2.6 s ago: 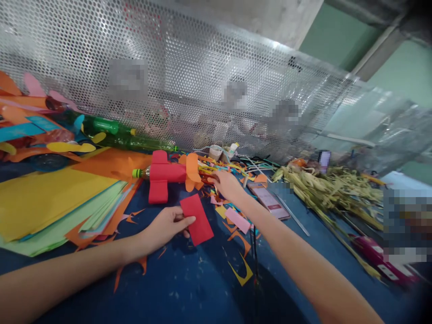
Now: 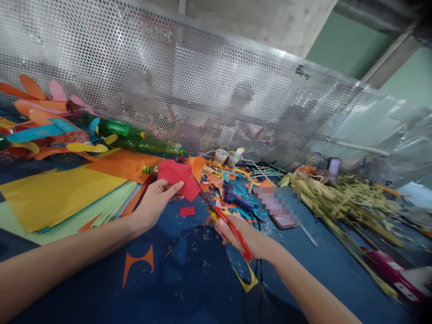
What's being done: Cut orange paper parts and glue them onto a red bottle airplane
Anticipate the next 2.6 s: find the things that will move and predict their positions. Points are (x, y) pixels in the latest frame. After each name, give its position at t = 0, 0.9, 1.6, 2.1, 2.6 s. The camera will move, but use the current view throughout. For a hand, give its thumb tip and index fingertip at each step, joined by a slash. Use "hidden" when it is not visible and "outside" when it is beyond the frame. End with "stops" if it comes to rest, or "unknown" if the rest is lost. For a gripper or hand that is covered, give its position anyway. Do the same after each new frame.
right hand: (215, 224)/(215, 233) (214, 226)/(217, 235) (214, 224)/(221, 233) (210, 228)/(225, 233) (209, 226)/(227, 231)

